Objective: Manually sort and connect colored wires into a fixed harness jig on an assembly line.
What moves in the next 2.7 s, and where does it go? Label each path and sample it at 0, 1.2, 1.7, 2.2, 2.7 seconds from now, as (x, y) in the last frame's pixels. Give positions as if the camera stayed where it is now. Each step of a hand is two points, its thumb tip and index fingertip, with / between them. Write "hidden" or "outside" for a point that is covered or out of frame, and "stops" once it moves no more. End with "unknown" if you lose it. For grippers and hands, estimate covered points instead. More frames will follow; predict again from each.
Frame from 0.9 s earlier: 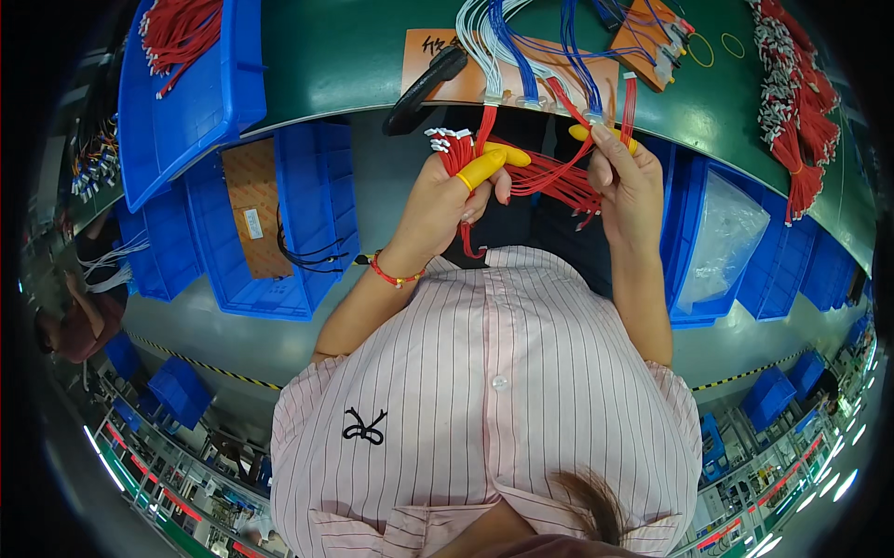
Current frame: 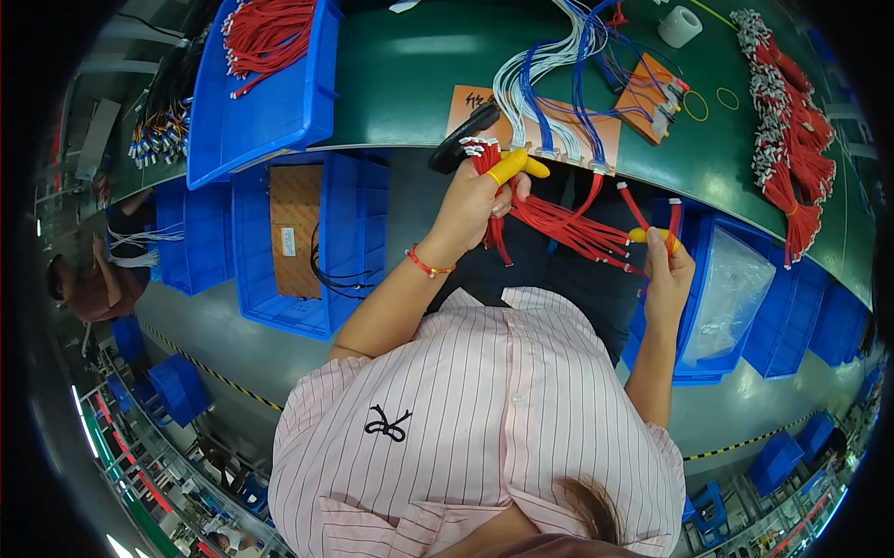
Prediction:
right hand: (650, 232)/(636, 231) (605, 179)/(588, 182) (602, 176)/(589, 181) (604, 172)/(593, 183) (602, 176)/(585, 180)

